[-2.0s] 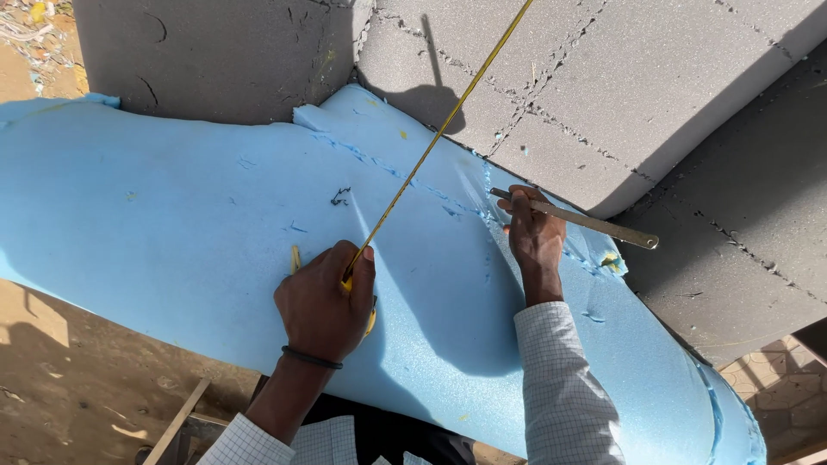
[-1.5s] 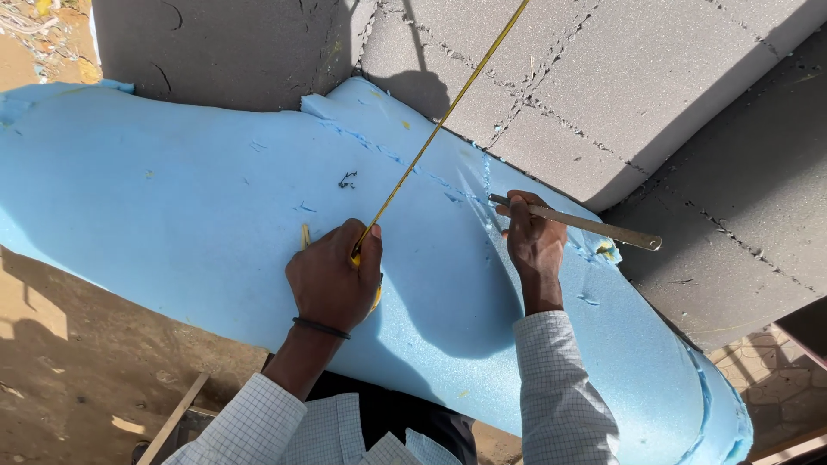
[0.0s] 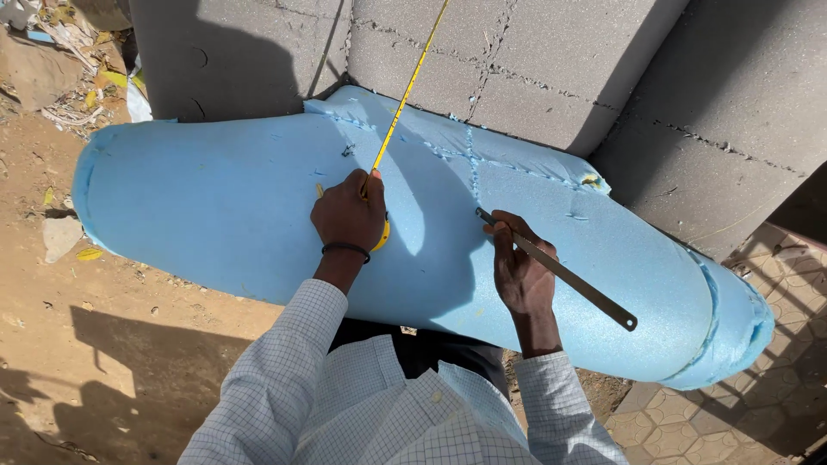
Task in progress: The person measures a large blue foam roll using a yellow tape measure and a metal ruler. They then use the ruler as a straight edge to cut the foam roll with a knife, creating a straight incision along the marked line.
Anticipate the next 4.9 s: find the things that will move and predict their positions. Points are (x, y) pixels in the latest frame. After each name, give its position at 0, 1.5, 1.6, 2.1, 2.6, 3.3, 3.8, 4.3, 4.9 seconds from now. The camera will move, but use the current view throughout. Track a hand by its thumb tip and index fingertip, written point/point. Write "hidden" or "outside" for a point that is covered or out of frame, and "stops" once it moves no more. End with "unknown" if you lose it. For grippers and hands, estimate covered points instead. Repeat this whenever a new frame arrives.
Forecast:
yellow tape measure: (380, 230) (363, 229) (365, 229) (373, 231) (369, 233) (371, 232) (381, 257) stops
metal hacksaw blade: (556, 267) (520, 278) (519, 260) (526, 248) (524, 155) (501, 220) (557, 267) (534, 283) (524, 271)
left hand: (375, 175)/(369, 198) (374, 176)/(367, 200) (372, 176)/(365, 201) (373, 179)/(362, 202) (372, 182)/(365, 203) (369, 175)/(367, 196) (373, 203)/(373, 224) (377, 206)/(370, 229) (382, 207)/(375, 228)
right hand: (502, 224)/(487, 215) (497, 233)/(493, 217) (493, 227)/(489, 211) (494, 216)/(485, 202) (488, 158)/(480, 159) (469, 246)/(454, 257) (532, 268)/(490, 279) (505, 254)/(501, 244) (492, 237)/(489, 224)

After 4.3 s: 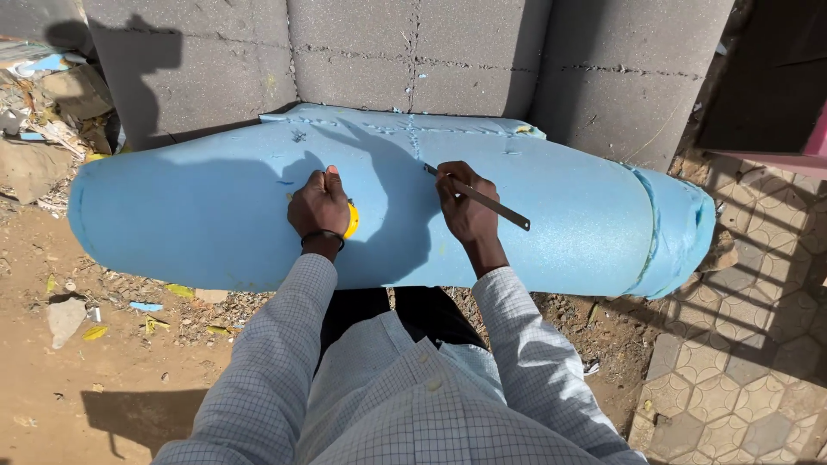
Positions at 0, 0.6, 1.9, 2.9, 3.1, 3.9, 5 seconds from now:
metal hacksaw blade: (477, 196) (468, 192) (464, 231) (458, 263) (455, 223) (456, 103) (473, 175)
right hand: (443, 176)/(440, 171) (431, 167)/(428, 160) (430, 195)/(428, 183) (430, 219)/(428, 203) (427, 188)/(425, 175) (422, 116)/(418, 120) (431, 161)/(423, 156)

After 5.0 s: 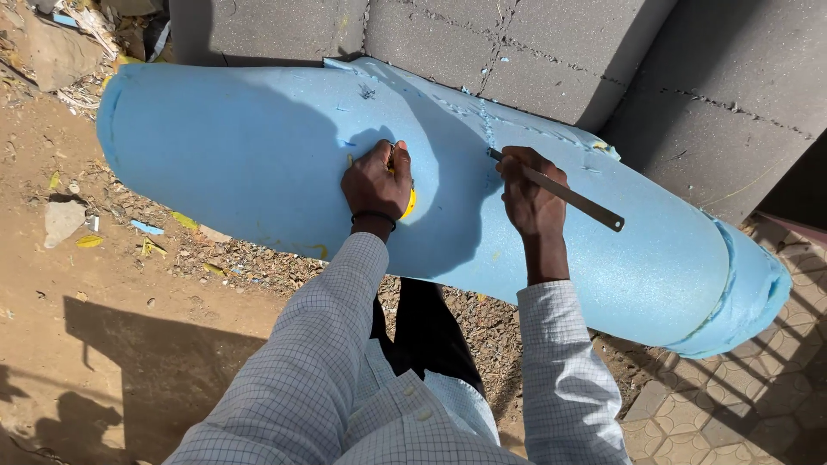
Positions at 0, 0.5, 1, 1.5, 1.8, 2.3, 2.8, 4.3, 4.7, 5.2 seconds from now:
yellow tape measure: (408, 200) (410, 200) (408, 199) (399, 209) (382, 235) (384, 230) (384, 230) (384, 229) (384, 229) (378, 229)
metal hacksaw blade: (556, 189) (535, 217) (508, 268) (518, 310) (507, 324) (490, 307) (489, 315) (503, 306) (491, 313) (477, 332)
left hand: (399, 145)/(395, 170) (402, 144)/(396, 168) (403, 144)/(393, 168) (400, 155)/(390, 176) (393, 185)/(375, 200) stops
right hand: (513, 162)/(503, 154) (508, 178)/(504, 166) (498, 216)/(498, 197) (508, 241)/(509, 225) (495, 261)/(501, 245) (484, 254)/(493, 230) (484, 263)/(491, 237) (498, 258)/(505, 232) (484, 266)/(491, 240) (478, 286)/(486, 260)

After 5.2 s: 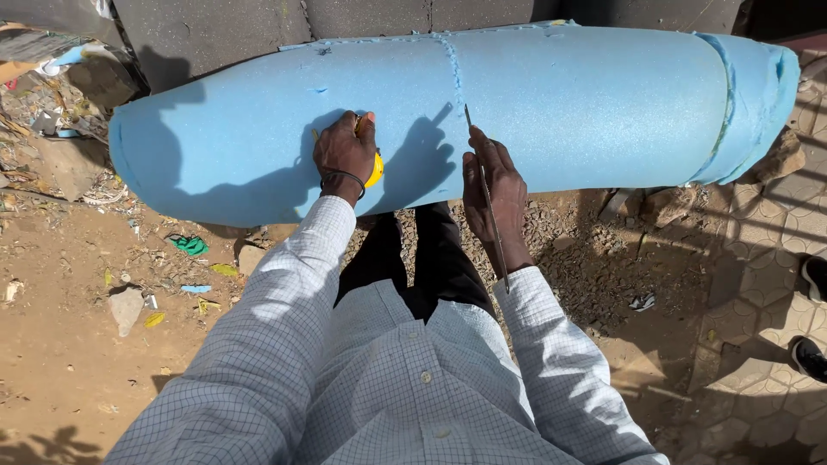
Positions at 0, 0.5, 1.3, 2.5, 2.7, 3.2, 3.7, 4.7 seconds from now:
yellow tape measure: (373, 165) (365, 190) (395, 323) (404, 204) stops
metal hacksaw blade: (487, 198) (470, 271) (518, 349) (484, 229) (477, 204) (481, 231) (484, 234) (474, 228)
left hand: (369, 115)/(360, 135) (369, 142)/(359, 157) (380, 287)/(380, 290) (423, 168)/(389, 122) stops
right hand: (471, 153)/(469, 128) (455, 239)/(453, 217) (509, 328)/(518, 299) (480, 202)/(481, 189) (475, 175)/(475, 163) (475, 205)/(474, 194) (479, 211)/(477, 201) (476, 207)/(474, 203)

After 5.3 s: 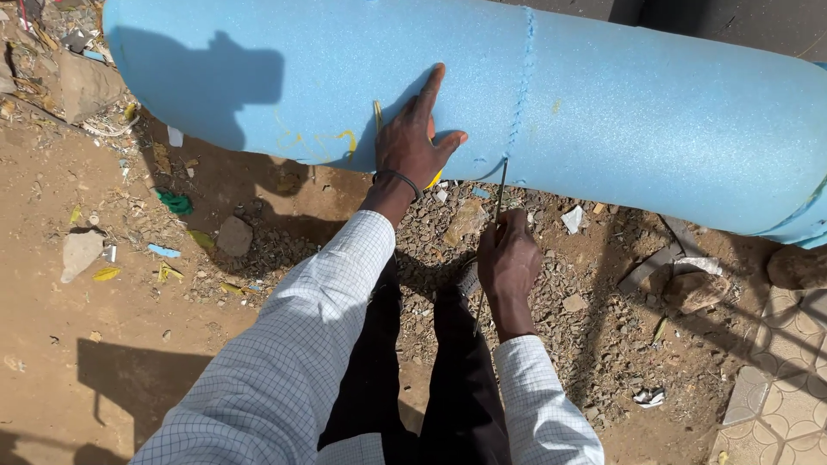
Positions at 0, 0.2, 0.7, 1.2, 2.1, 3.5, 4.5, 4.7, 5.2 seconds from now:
yellow tape measure: (433, 177) (434, 175) (435, 175) (435, 175) (430, 159) (429, 151) stops
metal hacksaw blade: (492, 239) (491, 243) (492, 235) (488, 230) (480, 221) (490, 252) (479, 201) (474, 212) (614, 224)
right hand: (498, 227)/(502, 224) (496, 233)/(499, 231) (490, 241)/(493, 238) (487, 236)/(489, 235) (477, 237)/(475, 219) (494, 244)/(495, 225) (477, 221)/(470, 208) (482, 235)/(475, 217) (602, 219)/(593, 213)

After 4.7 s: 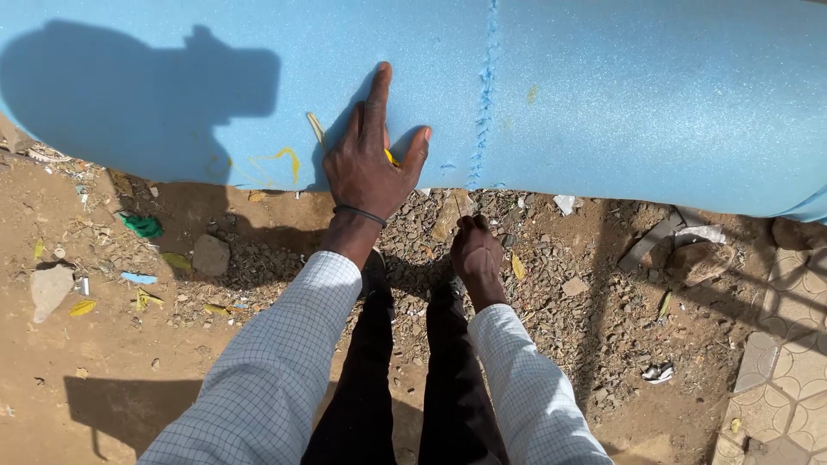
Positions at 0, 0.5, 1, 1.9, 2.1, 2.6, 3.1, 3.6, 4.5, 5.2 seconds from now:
yellow tape measure: (390, 158) (396, 162) (399, 152) hidden hidden hidden (401, 14) (399, 14) (397, 25) (401, 21)
metal hacksaw blade: (460, 212) (619, 224) (565, 56) (565, 31) (569, 38) outside outside outside outside outside
left hand: (428, 129)/(382, 69) (432, 129)/(391, 67) (435, 127)/(384, 68) (418, 126)/(391, 79) (399, 58)/(379, 56) outside/(372, 14) outside outside outside outside
right hand: (471, 237)/(462, 218) (604, 220)/(593, 213) (538, 73)/(563, 90) (574, 18)/(564, 88) (584, 36)/(568, 91) outside outside outside outside outside

